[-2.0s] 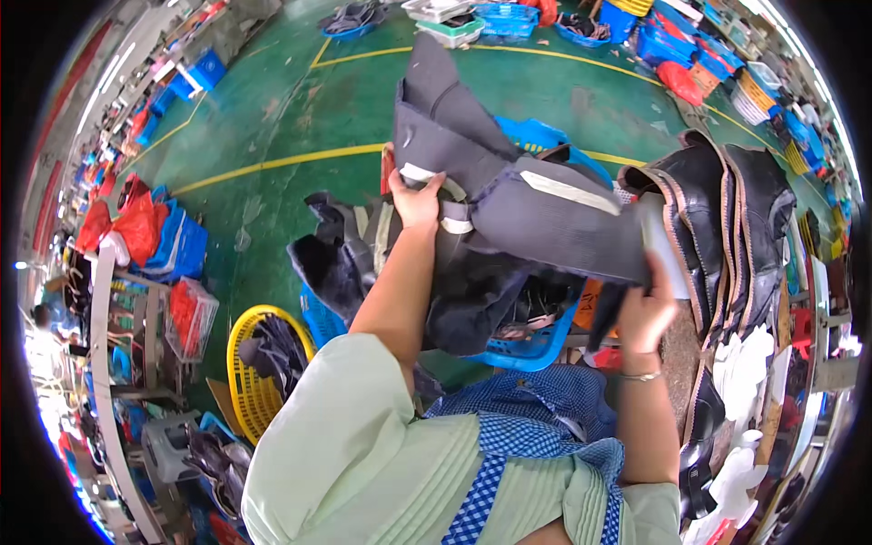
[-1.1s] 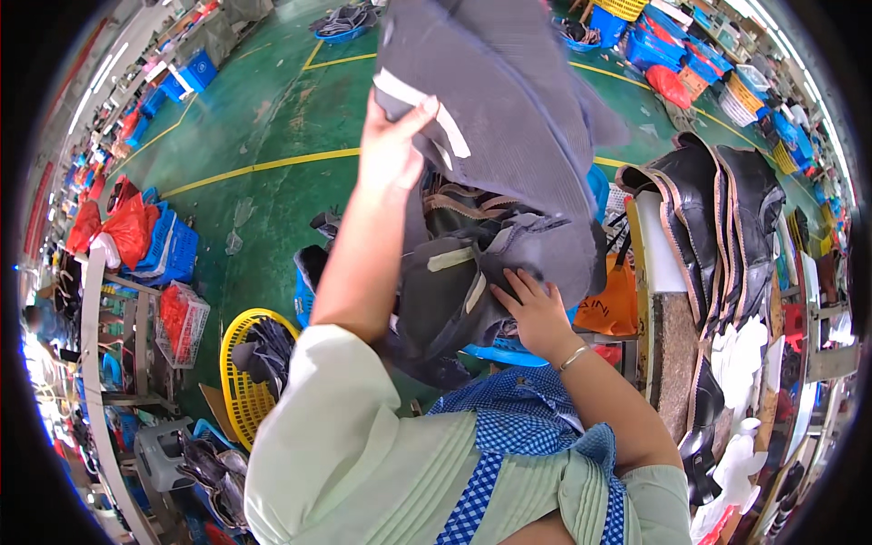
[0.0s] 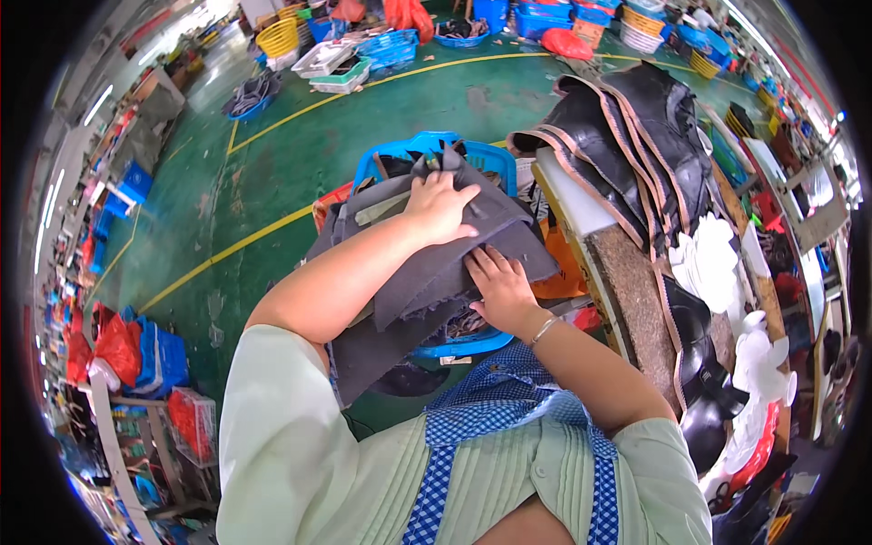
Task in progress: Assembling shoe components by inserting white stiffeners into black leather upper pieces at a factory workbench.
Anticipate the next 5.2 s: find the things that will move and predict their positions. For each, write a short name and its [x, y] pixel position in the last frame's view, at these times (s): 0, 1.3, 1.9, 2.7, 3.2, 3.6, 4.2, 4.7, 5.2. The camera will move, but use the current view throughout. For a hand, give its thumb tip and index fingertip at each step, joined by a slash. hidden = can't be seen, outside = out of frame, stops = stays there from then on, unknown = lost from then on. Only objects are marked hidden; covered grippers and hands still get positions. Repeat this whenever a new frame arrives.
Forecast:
bunch of grey fur-backed linings: [436, 259] [731, 311] stops
grey fur-backed lining: [456, 245] [563, 136] [691, 373] [745, 265] [777, 376] [762, 387] [761, 376] [760, 384] [772, 393]
black leather shoe upper: [702, 375] [702, 375] [702, 375] [685, 385] [691, 426] [682, 434] [674, 437] [673, 434] [688, 438]
left hand: [468, 224]/[472, 191] [578, 217]/[616, 194] [654, 375]/[688, 339] [737, 244]/[730, 232] [762, 385]/[757, 395] [751, 398]/[746, 401] [741, 375]/[727, 380] [742, 382]/[727, 391] [741, 407]/[741, 388]
right hand: [476, 306]/[471, 259] [577, 287]/[545, 225] [718, 368]/[723, 353] [740, 400]/[744, 397] [782, 400]/[788, 391] [765, 405]/[773, 400] [757, 420]/[765, 415] [758, 407]/[766, 402] [771, 416]/[783, 416]

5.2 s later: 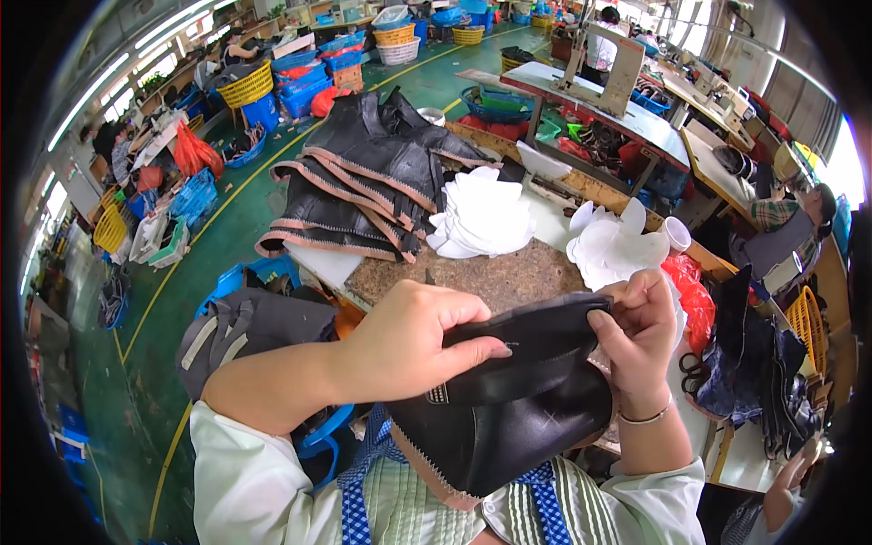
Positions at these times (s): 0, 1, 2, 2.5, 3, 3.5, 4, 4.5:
grey fur-backed lining: [552, 302] [497, 321] [488, 250] [492, 260] [498, 283] [495, 230] [492, 330] [496, 363]
black leather shoe upper: [501, 402] [441, 417] [444, 380] [431, 381] [435, 385] [497, 252] [453, 362] [503, 315]
left hand: [496, 354]/[480, 336] [417, 415]/[412, 365] [441, 324]/[405, 245] [453, 315]/[434, 280] [449, 332]/[403, 320] [363, 228]/[394, 191] [368, 347]/[409, 311] [462, 351]/[463, 289]
right hand: [591, 316]/[615, 301] [528, 383]/[518, 363] [505, 295]/[518, 291] [514, 314]/[529, 295] [516, 351]/[525, 315] [651, 274]/[652, 266] [556, 382]/[591, 352] [540, 395]/[540, 382]

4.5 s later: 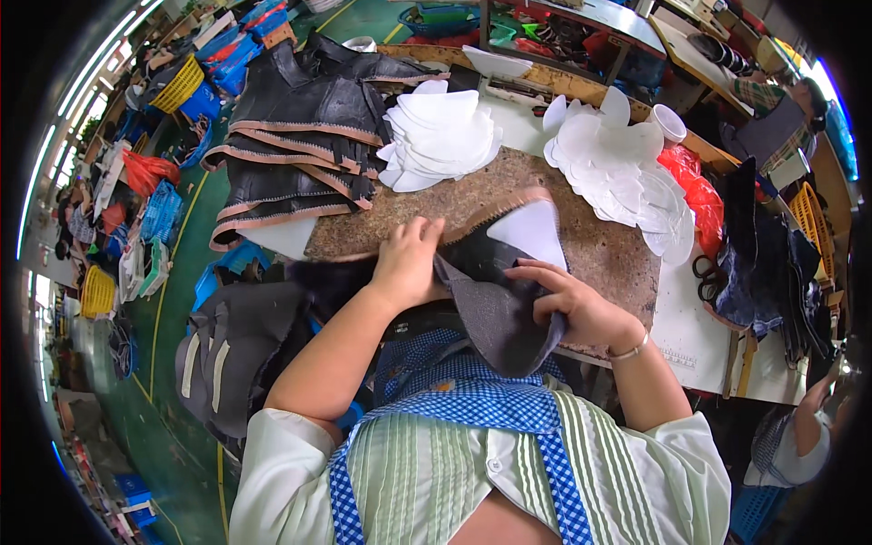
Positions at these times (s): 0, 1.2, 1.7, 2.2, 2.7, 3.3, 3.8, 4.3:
grey fur-backed lining: [490, 300] [461, 273] [459, 274] [479, 296] [458, 289] [616, 129] [596, 131] [814, 188]
black leather shoe upper: [484, 248] [420, 256] [420, 265] [463, 229] [435, 277] [554, 252] [582, 261] [800, 181]
left hand: [451, 290]/[437, 220] [506, 331]/[519, 326] [503, 352]/[515, 345] [456, 283]/[437, 272] [491, 360]/[497, 306] [431, 315]/[449, 237] [479, 253]/[441, 251] [342, 238]/[337, 237]
right hand: [547, 329]/[545, 316] [521, 241]/[545, 218] [526, 251]/[544, 221] [526, 243]/[540, 230] [489, 252]/[493, 209] [642, 248]/[636, 216] [660, 224]/[653, 180] [784, 254]/[780, 252]

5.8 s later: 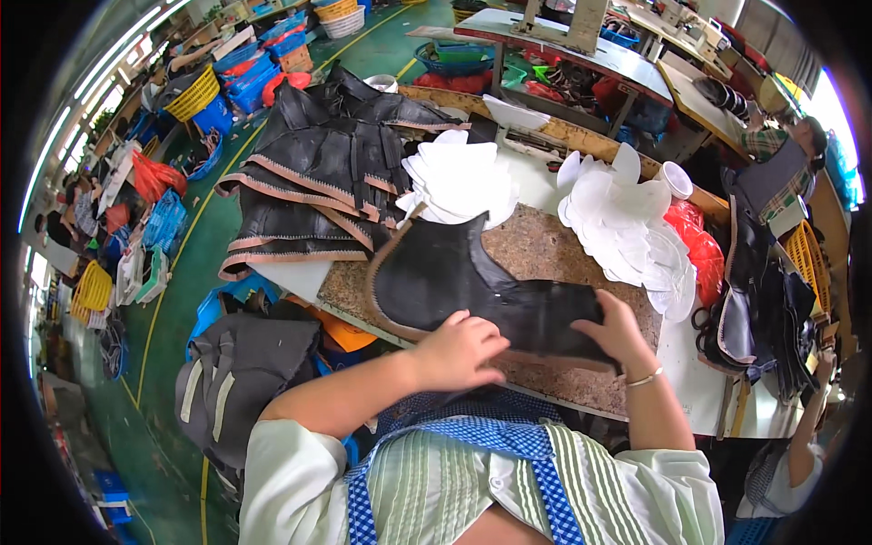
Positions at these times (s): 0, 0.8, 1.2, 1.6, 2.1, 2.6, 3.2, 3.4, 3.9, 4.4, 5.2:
black leather shoe upper: [484, 293] [471, 299] [463, 303] [502, 311] stops
white toe stiffener: [456, 161] [461, 163] [458, 157] [488, 297] [421, 312] [416, 309] [385, 279] stops
white notched heel stiffener: hidden hidden hidden hidden hidden hidden hidden [608, 216] [604, 253] [589, 310] [518, 350]
left hand: [497, 366]/[509, 339] [464, 217]/[461, 214] [456, 174]/[455, 173] [432, 301]/[447, 287] [403, 306]/[389, 294] [410, 323]/[400, 294] [425, 336]/[437, 303] [555, 291]/[567, 258] [581, 284]/[586, 242] [564, 285]/[575, 296] [479, 339]/[484, 332]
right hand: [573, 327]/[588, 298] [500, 239]/[489, 222] [491, 253]/[481, 236] [505, 288]/[488, 282] [435, 322]/[444, 303] [447, 363]/[436, 355] [615, 226]/[618, 212] [595, 195]/[589, 176] [595, 229]/[593, 229] [627, 308]/[630, 301] [574, 362]/[570, 368]

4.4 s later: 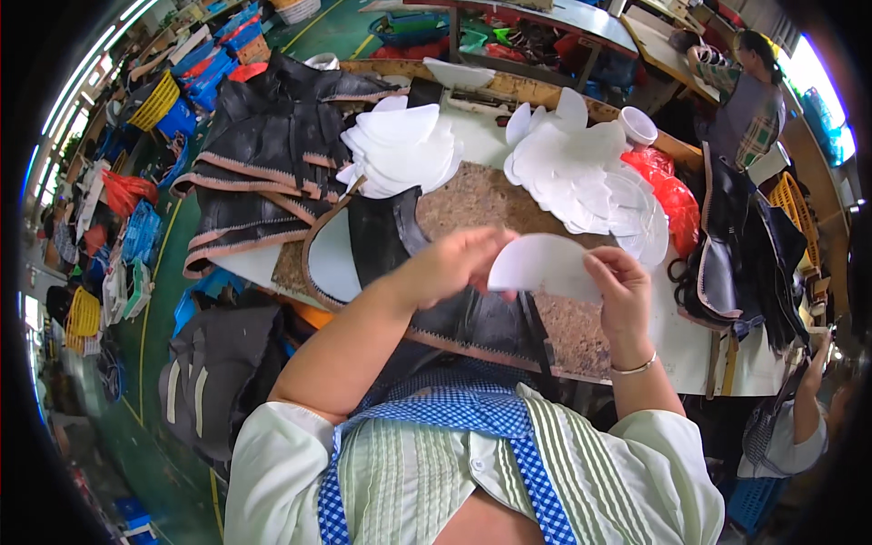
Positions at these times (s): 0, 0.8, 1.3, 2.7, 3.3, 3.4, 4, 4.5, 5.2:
black leather shoe upper: [436, 302] [436, 302] [436, 302] [406, 302] [404, 296] [409, 296] [527, 252] [415, 303] [453, 359]
white toe stiffener: [332, 259] [332, 259] [332, 259] [332, 259] [332, 259] [332, 259] [367, 300] hidden hidden
white notched heel stiffener: [545, 266] [471, 314] [476, 320] [488, 313] [508, 335] [511, 338] hidden hidden hidden
left hand: [505, 240]/[523, 251] [421, 306]/[427, 298] [448, 316]/[437, 301] [478, 336]/[478, 328] [473, 345]/[482, 321] [478, 346]/[488, 320] [498, 326]/[486, 320] [303, 238]/[317, 215] [462, 323]/[450, 306]
right hand: [586, 261]/[589, 253] [530, 324]/[528, 330] [518, 337]/[514, 320] [495, 339]/[502, 330] [494, 352]/[498, 338] [514, 325]/[518, 306] [590, 290]/[580, 259] [527, 269]/[525, 238] [505, 283]/[502, 262]

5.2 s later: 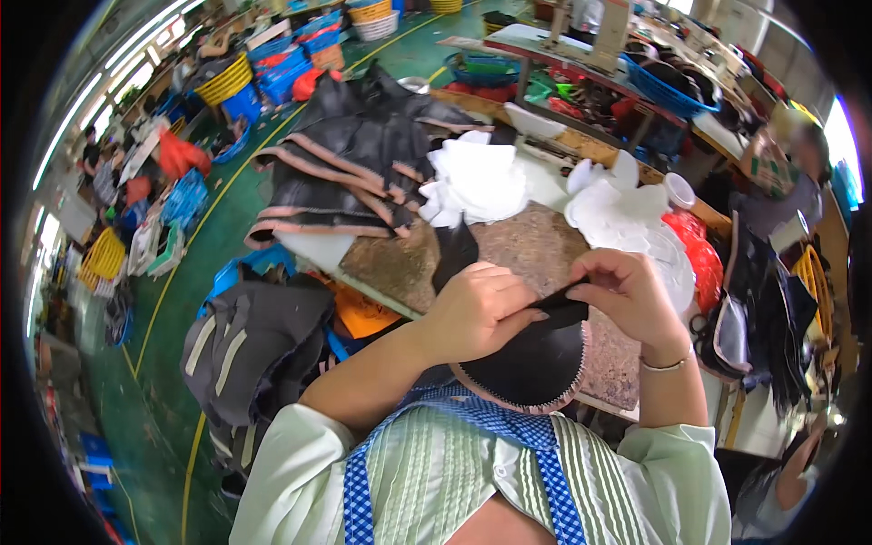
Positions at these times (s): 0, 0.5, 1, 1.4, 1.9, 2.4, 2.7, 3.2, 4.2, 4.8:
black leather shoe upper: [518, 354] [492, 312] [526, 292] [506, 301] [520, 308] [521, 319] [532, 324] [526, 335] [509, 374] [513, 377]
grey fur-backed lining: hidden [240, 364] [283, 316] [311, 341] [299, 105] [543, 170] [569, 218] [564, 240] [551, 276] [553, 284]
left hand: [535, 322]/[529, 306] [419, 287]/[389, 254] [255, 286]/[252, 297] [268, 320]/[265, 314] [354, 132]/[354, 116] [519, 153]/[515, 147] [542, 249]/[553, 251] [535, 263]/[531, 270] [527, 295]/[528, 292] [526, 291]/[520, 299]
right hand: [574, 296]/[574, 279] [591, 267]/[588, 268] [599, 245]/[598, 234] [555, 239]/[562, 203] [562, 264]/[547, 240] [562, 239]/[559, 223] [582, 232]/[586, 222] [594, 247]/[602, 242] [599, 299]/[619, 282] [600, 316]/[615, 305]

